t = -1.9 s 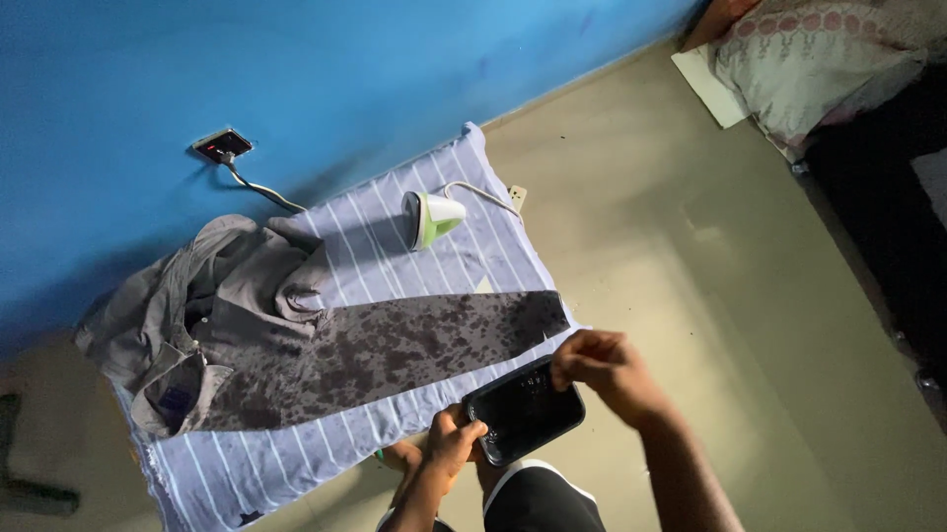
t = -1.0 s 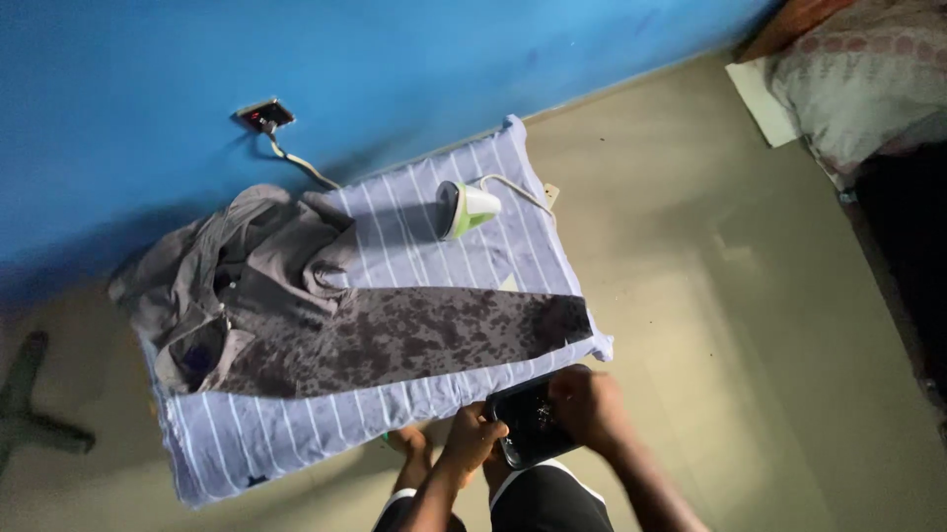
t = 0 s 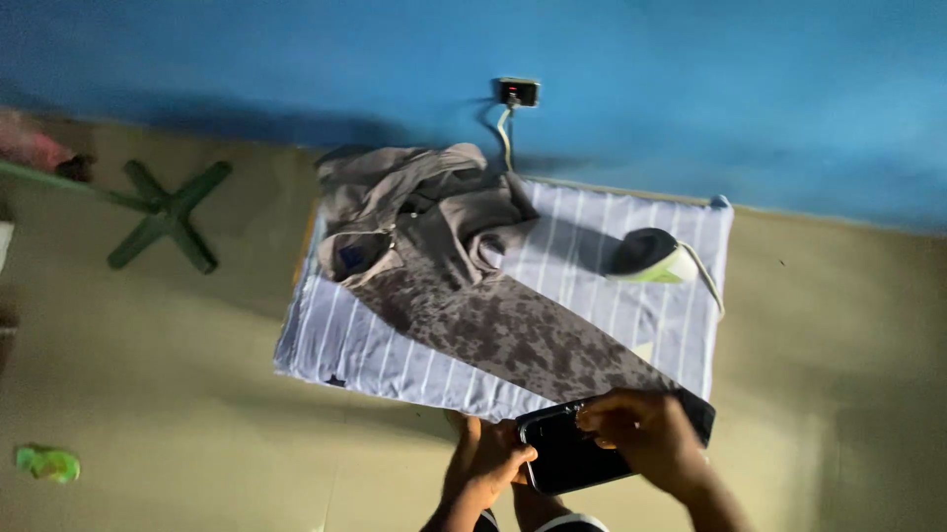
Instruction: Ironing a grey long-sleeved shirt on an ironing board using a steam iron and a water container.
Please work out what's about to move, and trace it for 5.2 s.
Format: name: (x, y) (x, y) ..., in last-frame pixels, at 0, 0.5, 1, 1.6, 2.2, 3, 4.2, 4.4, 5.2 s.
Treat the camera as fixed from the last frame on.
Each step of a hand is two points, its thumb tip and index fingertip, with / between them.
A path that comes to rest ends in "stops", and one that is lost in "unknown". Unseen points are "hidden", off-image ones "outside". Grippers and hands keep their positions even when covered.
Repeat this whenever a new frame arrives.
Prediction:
black plastic water container: (574, 448) (508, 405) (404, 336) (250, 306) (257, 297) (284, 273) stops
green and white steam iron: (651, 257) (651, 257) (651, 257) (651, 257) (534, 225) (431, 306) (319, 249) (313, 243) (306, 240)
left hand: (534, 450)/(533, 439) (488, 420)/(492, 412) (397, 366)/(396, 361) (291, 347)/(282, 341) (287, 341)/(296, 344) (383, 271)/(381, 281) (393, 295)/(378, 301) stops
right hand: (595, 426)/(586, 416) (536, 402)/(535, 396) (476, 307)/(470, 289) (548, 320)/(553, 302) (574, 247)/(583, 231) (450, 322)/(466, 303) (362, 234)/(383, 217) (351, 235)/(373, 219) (343, 238)/(368, 225)

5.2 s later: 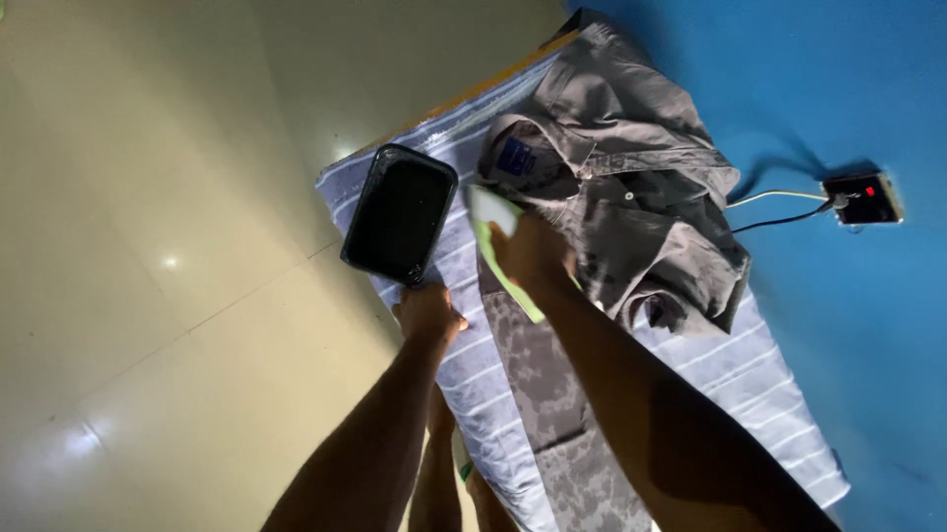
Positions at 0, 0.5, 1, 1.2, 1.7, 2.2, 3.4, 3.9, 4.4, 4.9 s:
green and white steam iron: (515, 251) (512, 251) (517, 286) (531, 247) (541, 322) (625, 368) (555, 378) (550, 423) (525, 367) (620, 362)
left hand: (463, 326)/(446, 311) (465, 328)/(446, 309) (464, 328)/(446, 294) (465, 326)/(445, 298) (466, 322)/(446, 298) (466, 316)/(443, 299) (473, 281)/(467, 285) (471, 284)/(464, 278) (455, 282)/(455, 274) (465, 277)/(454, 280)
right hand: (490, 228)/(524, 238) (482, 226)/(515, 236) (480, 262)/(511, 264) (494, 229)/(527, 231) (503, 325)/(534, 318) (606, 354)/(634, 350) (529, 361)/(552, 382) (520, 413)/(544, 424) (488, 350)/(515, 362) (591, 354)/(621, 355)

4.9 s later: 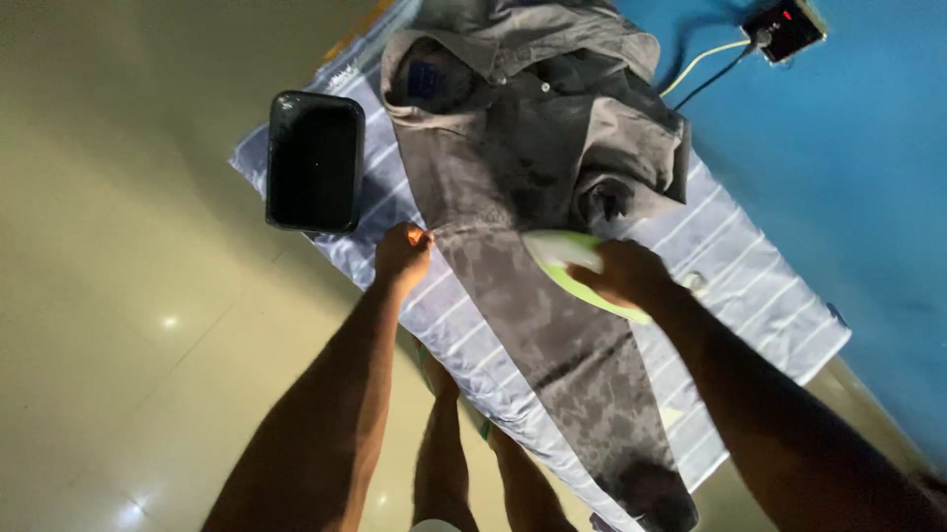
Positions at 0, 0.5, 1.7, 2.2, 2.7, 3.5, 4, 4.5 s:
green and white steam iron: (595, 273) (511, 268) (530, 344) (582, 383) (588, 404) (549, 321) (515, 316) (533, 335)
left hand: (432, 234)/(423, 240) (429, 233)/(428, 234) (413, 237)/(413, 236) (417, 235)/(413, 233) (428, 253)/(422, 249) (504, 283)/(504, 277) (514, 271)/(516, 265) (558, 301)/(560, 291)
right hand: (567, 273)/(599, 269) (469, 274)/(502, 270) (504, 335)/(527, 339) (573, 378)/(586, 387) (593, 380)/(587, 403) (593, 296)/(558, 311) (553, 301)/(526, 313) (548, 319)/(521, 329)

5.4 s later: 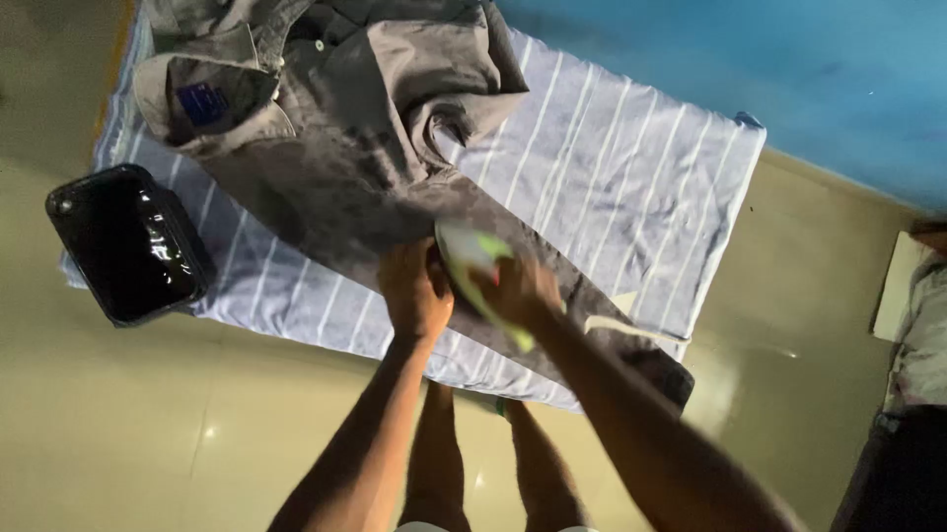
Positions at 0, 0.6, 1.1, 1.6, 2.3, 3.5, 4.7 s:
green and white steam iron: (490, 282) (573, 321) (481, 226) (590, 334) (459, 253) (486, 311) (467, 269)
left hand: (435, 266)/(430, 242) (402, 283)/(406, 303) (409, 297)/(414, 317) (416, 299)/(419, 318) (415, 300)/(420, 318) (416, 294)/(417, 313) (395, 292)/(401, 309)
right hand: (472, 271)/(500, 272) (564, 311)/(586, 317) (455, 203)/(490, 205) (576, 323)/(597, 327) (430, 245)/(463, 237) (464, 310)/(496, 304) (439, 264)/(470, 246)

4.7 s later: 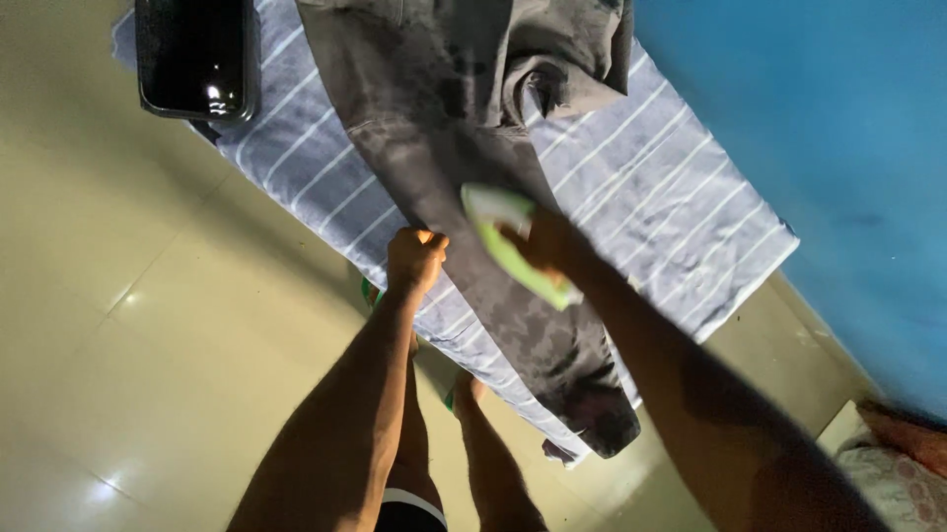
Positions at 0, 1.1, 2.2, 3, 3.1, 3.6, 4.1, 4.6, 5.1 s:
green and white steam iron: (521, 245) (440, 225) (358, 16) (351, 23) (355, 35) (384, 67) (421, 39) (457, 194) (532, 140)
left hand: (444, 237)/(441, 258) (397, 231)/(397, 231) (368, 100)/(360, 123) (341, 99)/(353, 117) (346, 102)/(356, 117) (346, 93)/(356, 112) (346, 102)/(355, 121) (341, 88)/(343, 107) (343, 84)/(345, 114)
right hand: (499, 227)/(530, 226) (413, 215)/(451, 219) outside outside/(364, 1) outside/(371, 12) (352, 34)/(403, 55) outside/(436, 8) (422, 203)/(456, 191) (513, 139)/(547, 138)

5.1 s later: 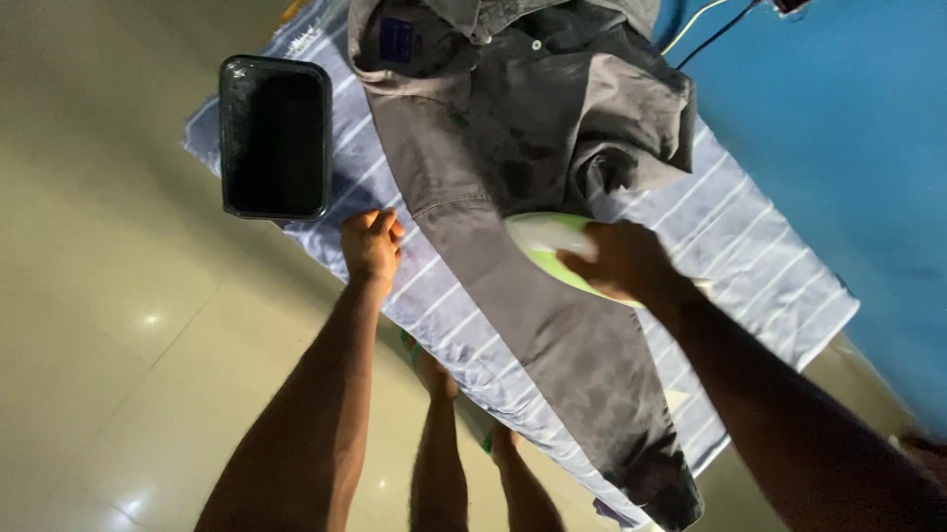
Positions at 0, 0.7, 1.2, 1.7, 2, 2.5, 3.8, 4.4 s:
green and white steam iron: (579, 256) (555, 234) (482, 269) (465, 207) (466, 204) (511, 286) (597, 430) (591, 343)
left hand: (393, 208)/(395, 235) (378, 205)/(381, 230) (376, 210)/(382, 236) (375, 215)/(383, 240) (379, 216)/(385, 240) (376, 216)/(380, 235) (541, 307)/(535, 265) (545, 307)/(528, 259)
right hand: (559, 258)/(592, 251) (533, 246)/(564, 235) (454, 251)/(487, 259) (441, 171)/(472, 193) (445, 169)/(475, 192) (482, 288)/(513, 269) (585, 417)/(611, 409) (578, 322)/(601, 338)

